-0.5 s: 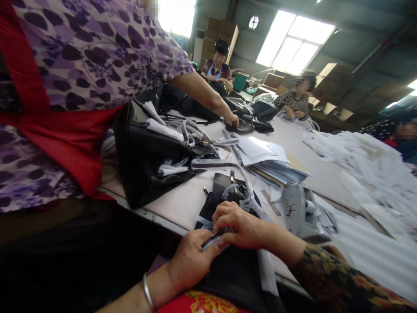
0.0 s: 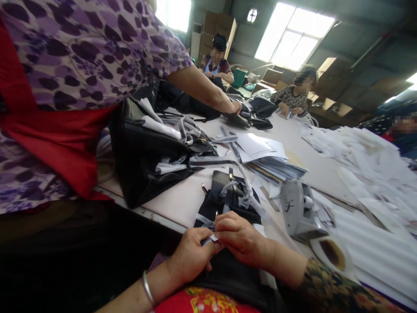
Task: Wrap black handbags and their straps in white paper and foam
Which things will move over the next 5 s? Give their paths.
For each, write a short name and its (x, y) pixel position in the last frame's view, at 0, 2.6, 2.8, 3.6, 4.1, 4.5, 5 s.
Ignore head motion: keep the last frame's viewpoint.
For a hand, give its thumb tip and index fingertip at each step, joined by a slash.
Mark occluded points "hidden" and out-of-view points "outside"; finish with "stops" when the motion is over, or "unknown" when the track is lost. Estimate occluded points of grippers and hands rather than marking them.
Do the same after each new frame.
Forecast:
wrapped strap bundle with white foam: (211, 237) hidden hidden (216, 235) (219, 234) (221, 235) (218, 232)
right hand: (221, 242)/(215, 244) (322, 237)/(323, 242) (315, 245)/(319, 250) (217, 236)/(223, 251) (220, 241)/(225, 254) (220, 242)/(222, 247) (220, 237)/(219, 241)

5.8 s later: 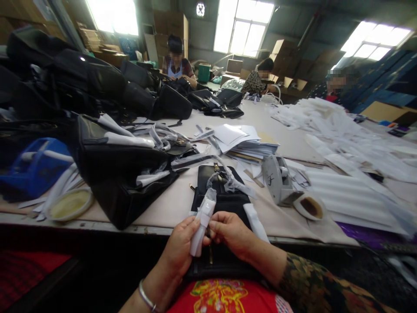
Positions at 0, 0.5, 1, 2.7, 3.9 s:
black strap in translucent sleeve: (191, 161) (191, 161) (191, 161) (208, 157) (280, 120)
left hand: (202, 217)/(206, 223) (207, 220)/(210, 225) (211, 230)/(211, 222) (199, 165)/(199, 159) (237, 150)/(249, 145)
right hand: (207, 222)/(211, 227) (211, 230)/(210, 234) (208, 224)/(213, 233) (318, 221)/(314, 209) (406, 87)/(391, 83)

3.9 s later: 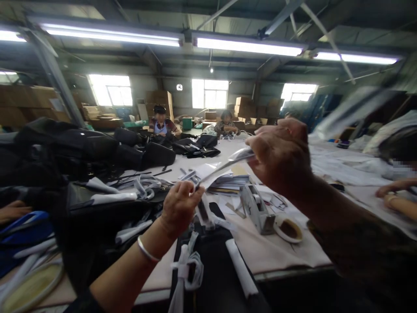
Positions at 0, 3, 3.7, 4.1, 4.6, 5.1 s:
black strap in translucent sleeve: (225, 165) (243, 235) (214, 222) (214, 223) (213, 221) (213, 227)
left hand: (197, 193)/(205, 188) (216, 174)/(226, 181) (212, 221)/(211, 229) (215, 227)/(214, 235) (217, 230)/(218, 234) (223, 256)/(229, 260)
right hand: (250, 154)/(246, 152) (281, 304)/outside (223, 246)/(221, 254) (220, 247)/(218, 255) (221, 251)/(220, 248) (215, 239)/(224, 252)

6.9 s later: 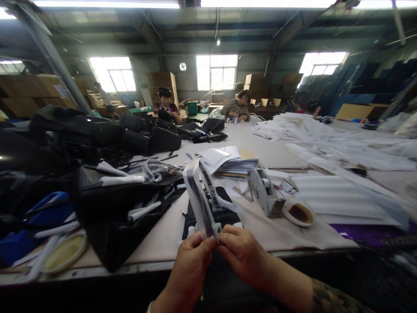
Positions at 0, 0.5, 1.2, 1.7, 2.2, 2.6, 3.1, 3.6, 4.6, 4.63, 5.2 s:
black strap in translucent sleeve: (201, 200) (192, 213) (205, 213) (206, 213) (205, 222) (215, 227) (210, 227) (215, 227) (219, 223) stops
folded white foam piece: (238, 226) (238, 226) (238, 226) (238, 226) (238, 226) (238, 226) (238, 226) (238, 226) (238, 226) (238, 226) (247, 243)
left hand: (216, 238)/(217, 238) (212, 243)/(213, 253) (217, 253)/(222, 251) (213, 240)/(216, 246) (207, 241)/(208, 258) (215, 251)/(221, 258) (210, 234)/(206, 247) (216, 251)/(222, 253) (225, 234)/(225, 241) (225, 233)/(225, 239) (222, 226)/(224, 236)
right hand: (219, 245)/(216, 250) (217, 249)/(221, 259) (211, 242)/(218, 251) (214, 256)/(215, 258) (214, 254)/(215, 263) (224, 236)/(225, 252) (218, 251)/(218, 259) (210, 244)/(217, 251) (220, 222)/(227, 226) (219, 222)/(226, 226) (245, 241)/(247, 238)

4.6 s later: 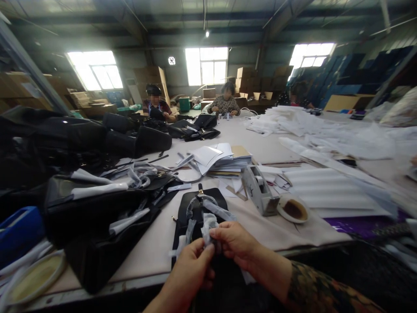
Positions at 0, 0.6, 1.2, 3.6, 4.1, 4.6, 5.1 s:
black strap in translucent sleeve: (210, 232) (211, 231) (207, 234) (197, 235) (192, 246) (194, 247) (191, 244)
folded white foam piece: (248, 275) (241, 251) (226, 258) (206, 256) (196, 272) (200, 272) (196, 274)
brown tape strip: hidden hidden hidden (231, 211) (224, 254) (220, 256) (213, 256)
left hand: (216, 243)/(217, 248) (213, 235)/(217, 245) (214, 237)/(216, 250) (207, 253)/(213, 263) (196, 261)/(206, 272) (198, 262)/(210, 274) (198, 264)/(209, 279)
right hand: (210, 232)/(218, 235) (239, 248)/(241, 244) (227, 279)/(233, 294) (241, 205)/(243, 209) (242, 267)/(236, 262) (234, 260)/(225, 254) (218, 267)/(223, 271)

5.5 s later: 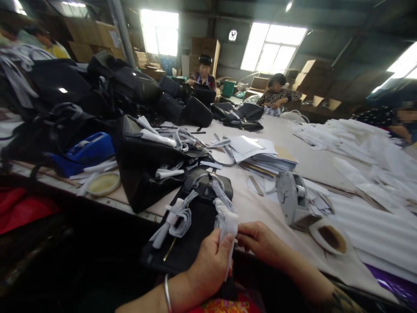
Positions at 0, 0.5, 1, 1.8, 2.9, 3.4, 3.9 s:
black strap in translucent sleeve: (223, 217) (219, 217) (222, 220) (226, 221) (216, 231) stops
folded white foam piece: (229, 237) (226, 233) (229, 237) (231, 240) (222, 241) (217, 243) (216, 244)
left hand: (233, 232)/(234, 240) (229, 234)/(232, 242) (234, 235)/(233, 247) (234, 236)/(229, 253) (229, 240)/(232, 249) (230, 239)/(228, 255) (229, 241)/(229, 253)
right hand: (237, 239)/(234, 248) (229, 236)/(228, 242) (228, 236)/(223, 233) (250, 255)/(238, 249) (224, 232)/(212, 230) (223, 243)/(225, 245) (223, 241)/(227, 245)

